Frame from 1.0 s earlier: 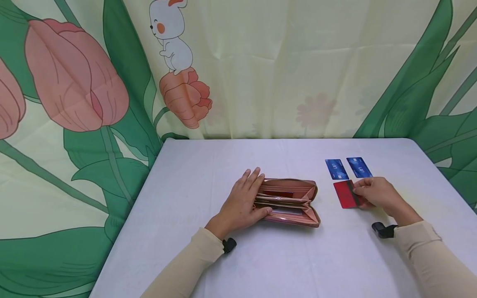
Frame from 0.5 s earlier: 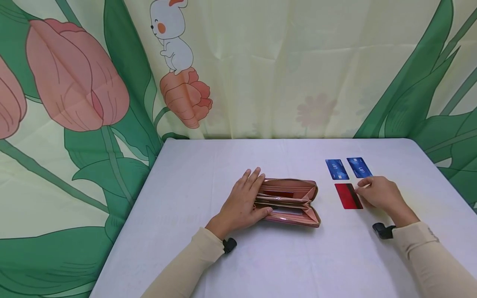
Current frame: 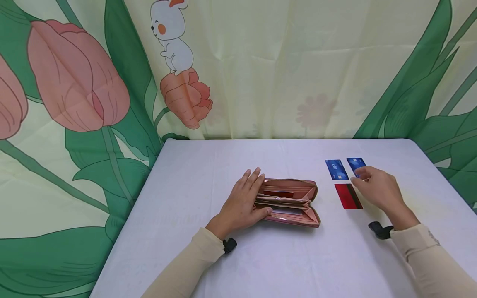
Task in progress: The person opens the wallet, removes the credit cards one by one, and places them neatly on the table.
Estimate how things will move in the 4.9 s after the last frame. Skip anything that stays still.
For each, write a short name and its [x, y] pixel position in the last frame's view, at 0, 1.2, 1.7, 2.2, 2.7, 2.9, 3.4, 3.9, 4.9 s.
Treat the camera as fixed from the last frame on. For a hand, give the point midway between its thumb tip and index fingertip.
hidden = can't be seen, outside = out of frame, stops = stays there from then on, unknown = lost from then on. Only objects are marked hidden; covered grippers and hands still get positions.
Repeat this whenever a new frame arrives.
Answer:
red card with black stripe: [278, 194] [278, 194] [278, 194] [278, 194] hidden hidden hidden hidden [299, 174]
right hand: [358, 178] [316, 171] [298, 186] [289, 196] [287, 199] [287, 200] [286, 204] [283, 202] [316, 176]

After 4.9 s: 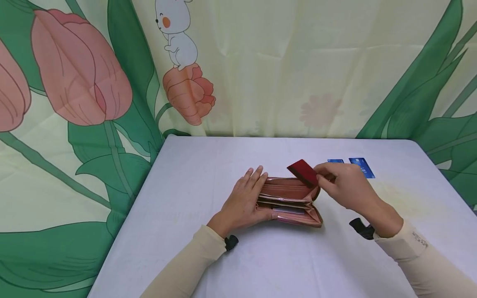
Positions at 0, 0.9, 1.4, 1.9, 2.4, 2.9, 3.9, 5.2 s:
red card with black stripe: [304, 173] [378, 186] [377, 193] stops
right hand: [320, 176] [393, 187] [393, 196] [394, 188] [374, 176] [346, 176] [295, 211] [295, 207]

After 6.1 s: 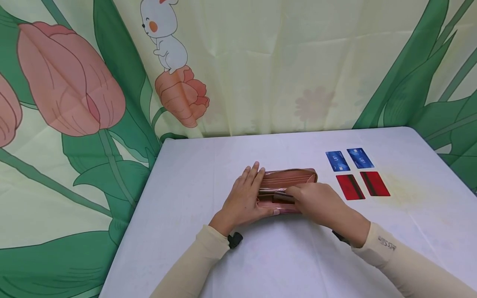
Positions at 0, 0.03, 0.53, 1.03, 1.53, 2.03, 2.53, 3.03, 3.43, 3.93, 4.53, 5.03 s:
white card with black stripe: [285, 196] [286, 196] [308, 189] [338, 190] [366, 205] [368, 219] stops
right hand: [293, 199] [294, 198] [317, 188] [353, 187] [378, 201] [383, 215] [384, 219] [383, 213] [372, 200] [352, 189] [320, 182] [295, 189]

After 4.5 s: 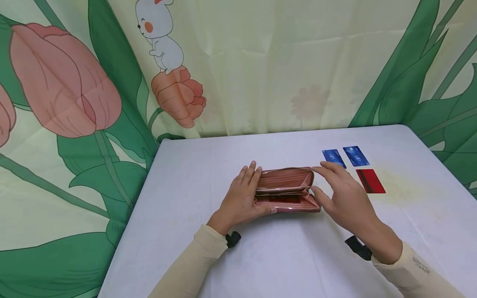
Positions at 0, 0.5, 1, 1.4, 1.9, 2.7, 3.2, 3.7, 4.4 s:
red card with black stripe: [285, 199] [285, 199] [285, 199] [276, 199] [278, 197] [281, 194] [306, 185] [362, 188] [390, 212]
right hand: [316, 181] [292, 188] [286, 206] [288, 204] [288, 201] [292, 196] [321, 186] [379, 188] [407, 210]

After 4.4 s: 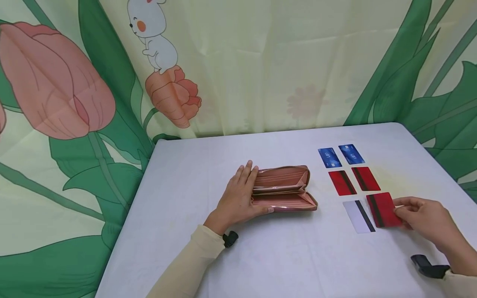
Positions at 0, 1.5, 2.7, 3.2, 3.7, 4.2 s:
pink zip wallet: hidden [281, 188] [276, 185] [266, 179] [264, 177] [261, 180]
right hand: [401, 207] [316, 180] [302, 179] [295, 164] [289, 163] [280, 172]

